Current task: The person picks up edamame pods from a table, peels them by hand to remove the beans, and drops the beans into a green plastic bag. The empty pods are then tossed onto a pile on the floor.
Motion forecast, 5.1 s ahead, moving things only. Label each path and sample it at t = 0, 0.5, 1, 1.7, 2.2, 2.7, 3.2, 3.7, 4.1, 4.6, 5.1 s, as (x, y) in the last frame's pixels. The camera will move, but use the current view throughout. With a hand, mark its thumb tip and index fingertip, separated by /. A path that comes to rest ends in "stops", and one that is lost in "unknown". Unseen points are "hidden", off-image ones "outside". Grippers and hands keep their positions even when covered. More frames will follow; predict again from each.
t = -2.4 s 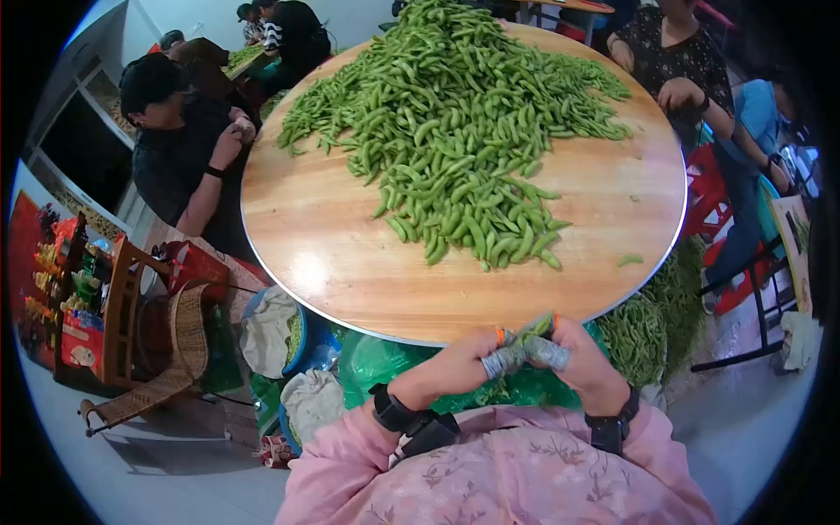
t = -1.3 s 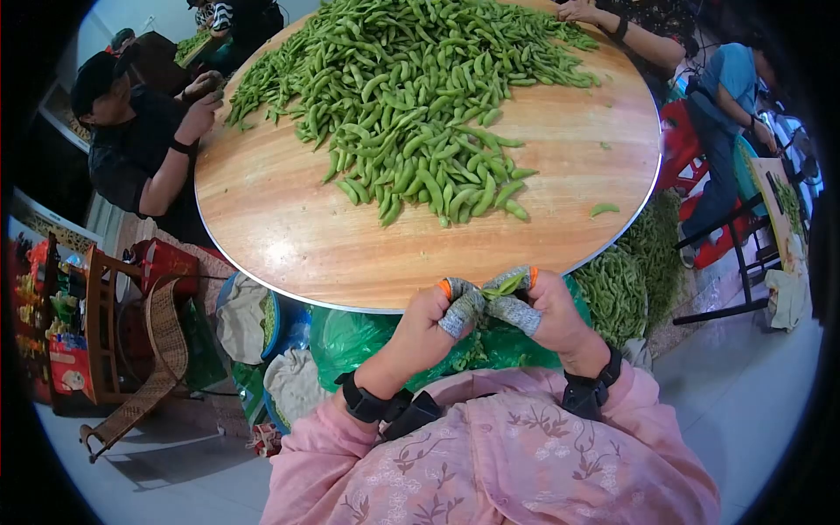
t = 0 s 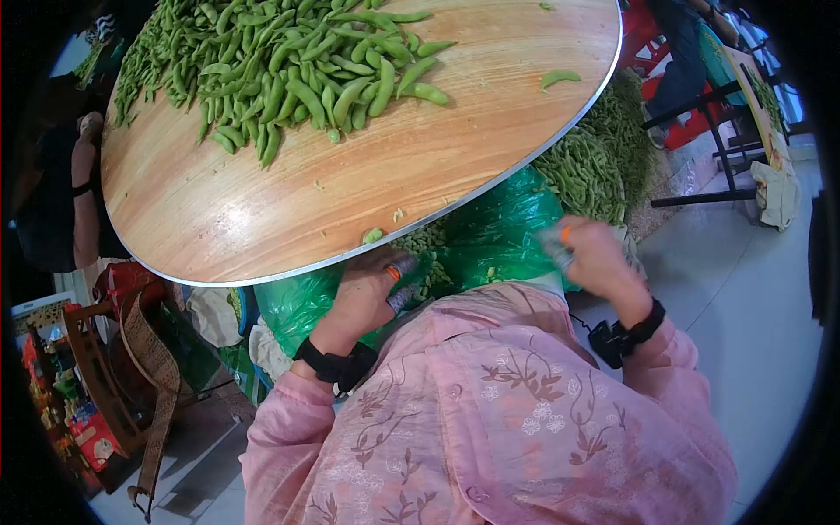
green plastic bag: (427, 260) (421, 261) (415, 256) (411, 257) (405, 259) (400, 257) (405, 255) (409, 282) (396, 295) (400, 300) (410, 294)
left hand: (405, 287)/(404, 256) (390, 305)/(405, 290) (386, 280)/(386, 271) (389, 292)/(392, 278) (377, 292)/(381, 288) (355, 251)/(350, 240) (363, 248)/(353, 225) (355, 363)/(357, 350) (371, 404)/(365, 383) (275, 328)/(256, 331) (302, 379)/(298, 383)
right hand: (558, 249)/(550, 241) (510, 270)/(502, 263) (504, 267)/(499, 252) (482, 263)/(478, 259) (474, 233)/(468, 225) (479, 200)/(478, 189) (483, 202)/(482, 183) (556, 302)/(538, 297) (553, 338)/(548, 329) (558, 290)/(557, 275) (579, 346)/(579, 340)

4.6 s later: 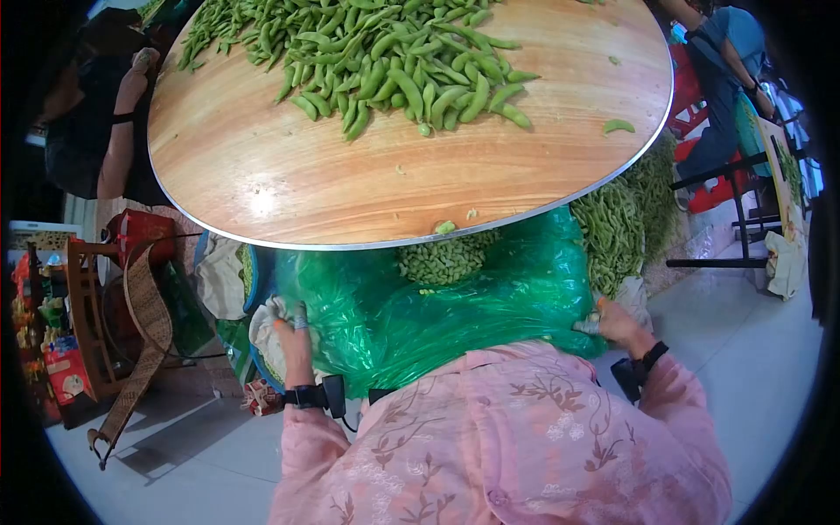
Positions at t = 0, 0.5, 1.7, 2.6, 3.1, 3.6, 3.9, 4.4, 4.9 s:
green plastic bag: (436, 302) (438, 301) (403, 349) (415, 306) (435, 303) stops
left hand: (296, 307)/(275, 306) (305, 366)/(300, 369) (224, 437)/(223, 414) (380, 379)/(369, 346) (180, 442)/(180, 442) unknown
right hand: (579, 320)/(580, 307) (586, 379)/(587, 373) (602, 255)/(600, 233) (541, 320)/(534, 271) (740, 293)/(742, 281) unknown

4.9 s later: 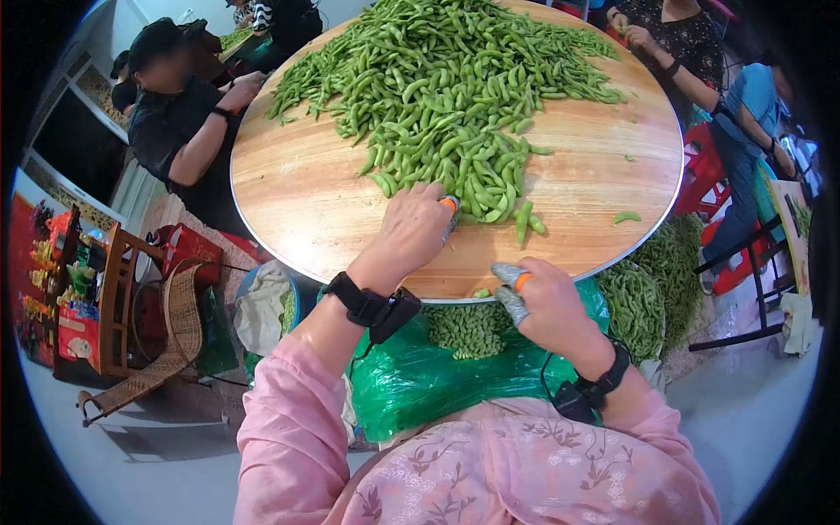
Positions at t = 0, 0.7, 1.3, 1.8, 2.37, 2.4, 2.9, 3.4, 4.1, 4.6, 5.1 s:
green edamame pod: (444, 220) (512, 285) (512, 300) (513, 302) (507, 297) (506, 298) (507, 316) (499, 315) (509, 302) (497, 318) (497, 314)
left hand: (441, 220)/(441, 210) (501, 297)/(505, 305) (500, 309)/(499, 320) (497, 319)/(492, 301) (489, 295)/(496, 307) (493, 298)/(496, 307) (502, 314)/(504, 324) (499, 325)/(509, 314) (499, 329)/(500, 318) (478, 301)/(490, 325) (492, 327)/(503, 323)
right hand: (507, 295)/(503, 271) (536, 292)/(522, 295) (533, 295)/(516, 299) (530, 300)/(521, 300) (523, 303)/(510, 295) (523, 302)/(510, 296) (518, 318)/(504, 310) (515, 320)/(505, 314) (517, 313)/(502, 306) (511, 327)/(500, 308) (508, 325)/(497, 310)

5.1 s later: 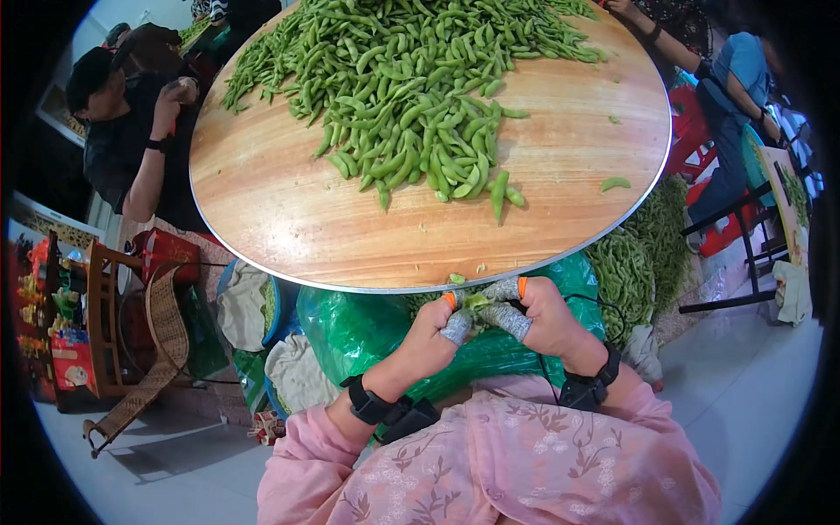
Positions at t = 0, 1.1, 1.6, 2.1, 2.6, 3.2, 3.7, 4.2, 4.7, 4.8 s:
green edamame pod: (499, 194) (509, 229) (506, 271) (502, 274) (499, 282) (479, 293) (484, 299) hidden hidden hidden
green edamame pod: hidden (439, 198) (439, 198) (439, 198) (439, 198) (439, 198) (439, 198) (437, 210) (485, 257) (488, 261)
left hand: (471, 316)/(484, 310) (499, 244)/(497, 230) (495, 295)/(498, 281) (483, 302)/(486, 275) (486, 304)/(484, 287) (477, 299)/(475, 298) (466, 311)/(475, 290) (439, 215)/(421, 202) (478, 281)/(479, 266) (480, 288)/(486, 281)
right hand: (488, 314)/(475, 299) (555, 262)/(547, 244) (528, 271)/(514, 259) (525, 284)/(507, 279) (513, 290)/(505, 293) (496, 307)/(491, 304) (506, 303)/(493, 289) (608, 269)/(605, 242) (509, 254)/(488, 238) (508, 257)/(489, 239)

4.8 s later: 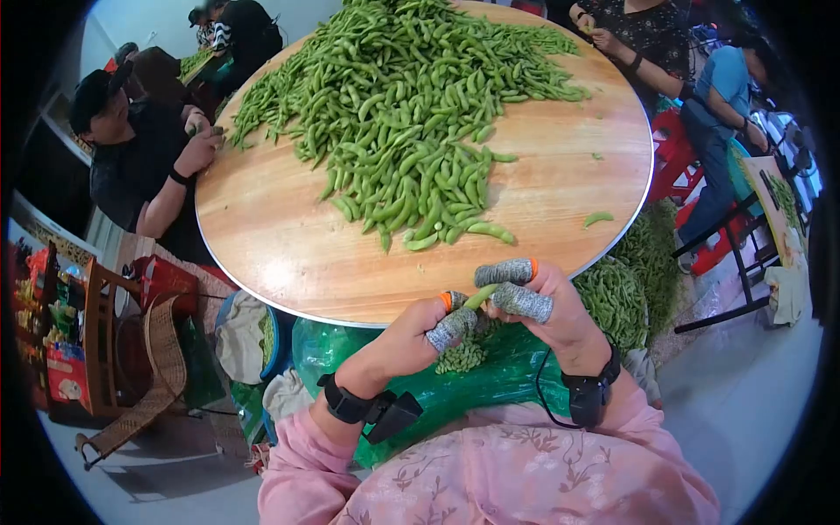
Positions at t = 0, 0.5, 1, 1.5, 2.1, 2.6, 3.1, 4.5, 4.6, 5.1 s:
green edamame pod: (480, 297) (477, 302) (480, 313) (474, 315) (473, 322) (471, 326) (480, 328) (574, 311) hidden hidden
left hand: (474, 321)/(479, 314) (459, 335)/(457, 319) (473, 339)/(471, 323) (479, 334)/(477, 327) (473, 337)/(477, 328) (467, 342)/(467, 320) (459, 349)/(462, 335) (454, 323)/(453, 310) (461, 327)/(457, 315) (507, 263)/(506, 251)
right hand: (498, 292)/(481, 277) (495, 317)/(483, 317) (491, 317)/(483, 322) (486, 332)/(478, 326) (485, 336)/(480, 329) (490, 335)/(477, 323) (490, 328)/(479, 328) (578, 314)/(573, 301) (613, 302)/(610, 288) (628, 284)/(625, 272)

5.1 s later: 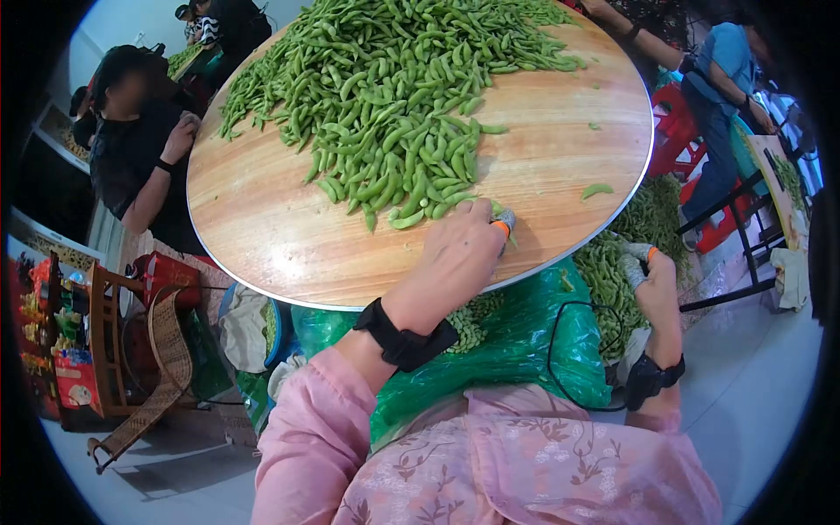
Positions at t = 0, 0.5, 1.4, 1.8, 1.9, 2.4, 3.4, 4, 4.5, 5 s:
small edamame pod: (508, 234) (500, 281) (492, 299) (497, 305) (496, 302) (586, 256) hidden hidden hidden hidden
long curved edamame pod: (481, 205) (481, 205) (481, 205) (481, 205) (481, 205) (481, 205) (501, 281) (499, 280) (497, 290) (488, 297)
left hand: (496, 240)/(495, 226) (492, 298)/(490, 290) (481, 314)/(482, 299) (494, 311)/(498, 317) (489, 313)/(495, 311) (489, 274)/(486, 254) (492, 304)/(492, 278) (490, 308)/(487, 281) (479, 320)/(483, 295) (491, 314)/(478, 301)
right hand: (630, 261)/(626, 248) (514, 297)/(503, 283) (498, 312)/(491, 307) (507, 318)/(498, 300) (508, 316)/(499, 298) (596, 263)/(593, 252) (522, 289)/(505, 290) (508, 294)/(498, 300) (506, 303)/(497, 303) (500, 308)/(492, 306)

